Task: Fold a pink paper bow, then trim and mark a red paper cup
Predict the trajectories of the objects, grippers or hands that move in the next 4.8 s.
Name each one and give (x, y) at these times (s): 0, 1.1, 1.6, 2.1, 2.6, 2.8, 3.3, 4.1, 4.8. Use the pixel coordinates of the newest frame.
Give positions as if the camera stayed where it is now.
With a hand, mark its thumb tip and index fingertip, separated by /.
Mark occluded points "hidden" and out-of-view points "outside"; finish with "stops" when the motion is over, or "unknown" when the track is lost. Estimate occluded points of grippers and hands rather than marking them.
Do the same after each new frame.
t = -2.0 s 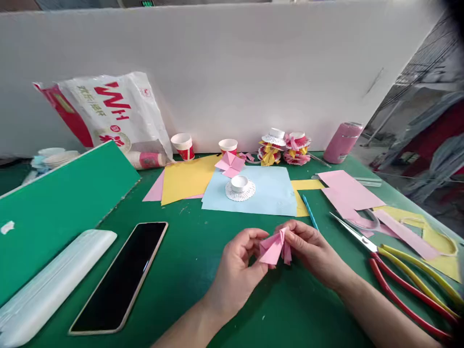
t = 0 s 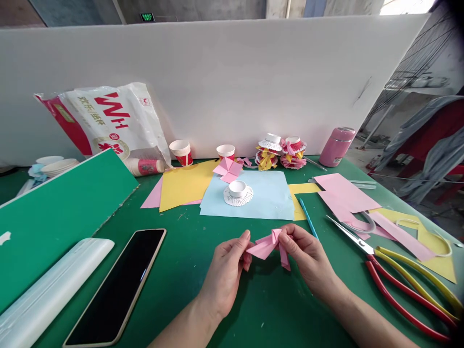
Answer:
pink paper bow: (270, 246) (272, 248) (276, 248) (273, 247) (275, 248) (274, 248) (271, 252) (262, 251) (258, 241)
left hand: (251, 233)/(253, 256) (262, 247)/(259, 247) (265, 249)/(277, 250) (263, 248)/(273, 256) (269, 247)/(275, 250) (269, 248)/(274, 258) (274, 253)/(279, 259) (267, 241)/(269, 249) (260, 233)/(262, 244)
right hand: (281, 233)/(280, 246) (279, 233)/(280, 247) (278, 232)/(278, 243) (276, 232)/(278, 245) (275, 234)/(277, 245) (274, 236)/(278, 246) (270, 239)/(274, 249) (259, 237)/(266, 246) (265, 231)/(262, 240)

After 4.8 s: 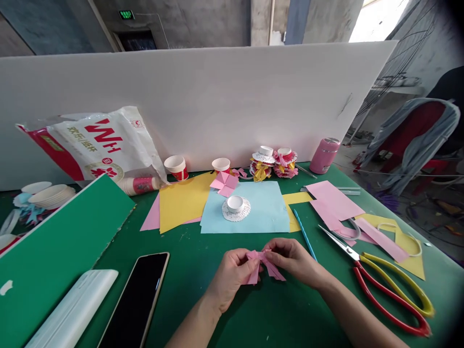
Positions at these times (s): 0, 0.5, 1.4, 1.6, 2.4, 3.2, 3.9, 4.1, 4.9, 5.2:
pink paper bow: (260, 263) (261, 263) (264, 269) (262, 267) (248, 260) (247, 258) (246, 256) (245, 257) (247, 259) (247, 261)
left hand: (261, 255)/(264, 264) (262, 254)/(264, 264) (265, 262)/(264, 264) (260, 260)/(259, 261) (250, 257)/(249, 263) (247, 254)/(245, 261) (245, 254)/(244, 259) (245, 254)/(245, 260) (248, 258)/(249, 265) (249, 256)/(249, 262)
right hand: (266, 253)/(264, 260) (261, 253)/(262, 262) (271, 244)/(264, 249) (282, 231)/(276, 236) (259, 261)/(260, 267) (267, 262)/(264, 267) (266, 264)/(269, 265) (266, 263)/(265, 266) (255, 262)/(263, 269) (256, 262)/(266, 270)

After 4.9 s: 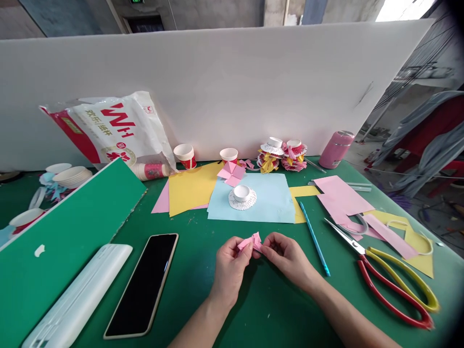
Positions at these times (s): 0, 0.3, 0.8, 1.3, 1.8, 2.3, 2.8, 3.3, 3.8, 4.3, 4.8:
pink paper bow: (252, 243) (252, 244) (252, 245) (252, 244) (251, 245) (261, 256) (265, 249) (266, 246) (275, 248) (267, 252) (266, 253)
left hand: (253, 241)/(254, 249) (254, 240)/(253, 246) (255, 241)/(254, 247) (256, 243)/(253, 249) (254, 240)/(255, 244) (265, 250)/(266, 257) (263, 248)/(269, 261) (268, 251)/(269, 266) (281, 250)/(281, 252) (273, 245)/(278, 247) (270, 244)/(274, 247)
right hand: (260, 246)/(266, 253) (261, 246)/(269, 254) (260, 248)/(269, 258) (260, 248)/(267, 259) (260, 248)/(267, 255) (260, 245)/(260, 256) (267, 238)/(267, 250) (269, 235)/(271, 246) (268, 240)/(272, 250) stops

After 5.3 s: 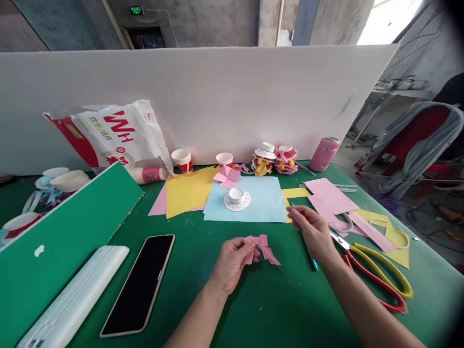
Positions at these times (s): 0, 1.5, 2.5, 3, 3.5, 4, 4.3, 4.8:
pink paper bow: (260, 246) (260, 246) (253, 257) (254, 257) (253, 258) (255, 259) (254, 256) (256, 265)
thin white tape roll: hidden (348, 218) (249, 235) (254, 244) (242, 240) (241, 241) (237, 237) (240, 246)
left hand: (257, 240)/(260, 244) (255, 239)/(258, 239) (248, 248)/(251, 256) (251, 251)/(254, 260) (247, 255)/(256, 261) (249, 261)/(258, 258) (245, 252)/(254, 256) (246, 264)/(256, 267)
right hand: (293, 210)/(288, 211) (360, 217)/(355, 223) (264, 236)/(254, 226) (253, 236)/(248, 233) (258, 240)/(258, 238) (259, 243)/(254, 246) (258, 243)/(255, 253) (274, 222)/(275, 230)

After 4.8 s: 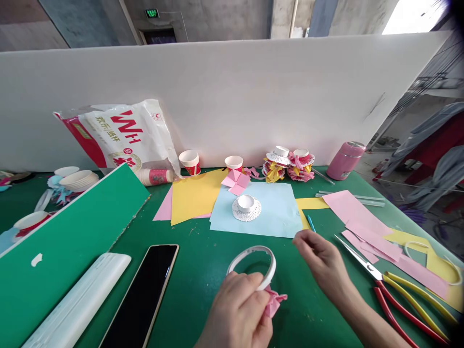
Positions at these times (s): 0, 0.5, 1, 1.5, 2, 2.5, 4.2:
pink paper bow: (274, 302) (299, 289) (259, 263) (258, 273) (259, 275) (259, 276) (258, 271)
thin white tape roll: (252, 269) (306, 265) (342, 253) stops
small piece of white tape: hidden hidden (356, 212) (259, 249) (258, 257) (259, 259) (268, 247)
left hand: (261, 298)/(273, 304) (290, 272)/(295, 277) (255, 254)/(264, 261) (251, 264)/(255, 280) (255, 270)/(262, 276) (256, 271)/(263, 275) (254, 263)/(262, 269)
right hand: (294, 243)/(294, 253) (323, 233)/(320, 240) (346, 221)/(346, 217) (263, 252)/(258, 256) (264, 262)/(255, 265) (264, 265)/(256, 267) (270, 242)/(270, 249)

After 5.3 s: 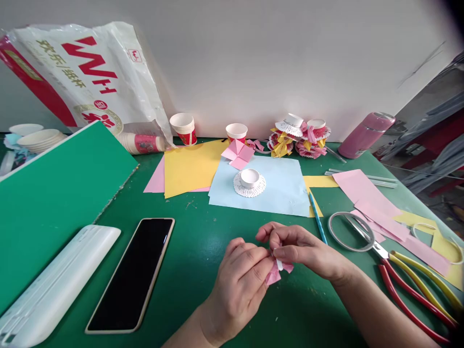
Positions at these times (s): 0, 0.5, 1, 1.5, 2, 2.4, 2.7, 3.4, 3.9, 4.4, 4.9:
pink paper bow: (277, 268) (274, 270) (270, 268) (271, 261) (255, 239) (254, 240) (254, 242) (254, 245) (255, 241) (266, 216) (244, 226)
small piece of white tape: (279, 263) (274, 258) (270, 253) hidden hidden hidden hidden hidden hidden hidden hidden
left hand: (266, 272)/(281, 264) (263, 271)/(279, 265) (264, 266)/(272, 260) (262, 264)/(273, 257) (250, 236)/(253, 243) (259, 241)/(260, 245) (259, 241)/(261, 248) (258, 248)/(262, 249) (260, 246)/(263, 243) (254, 237)/(255, 244) (250, 242)/(258, 244)
right hand: (275, 254)/(281, 260) (272, 258)/(278, 260) (268, 260)/(276, 259) (270, 263)/(257, 239) (260, 247)/(257, 227) (260, 235)/(259, 229) (259, 239)/(257, 232) (257, 241)/(255, 242) (259, 238)/(258, 241) (279, 223)/(276, 223) (259, 260)/(247, 247)

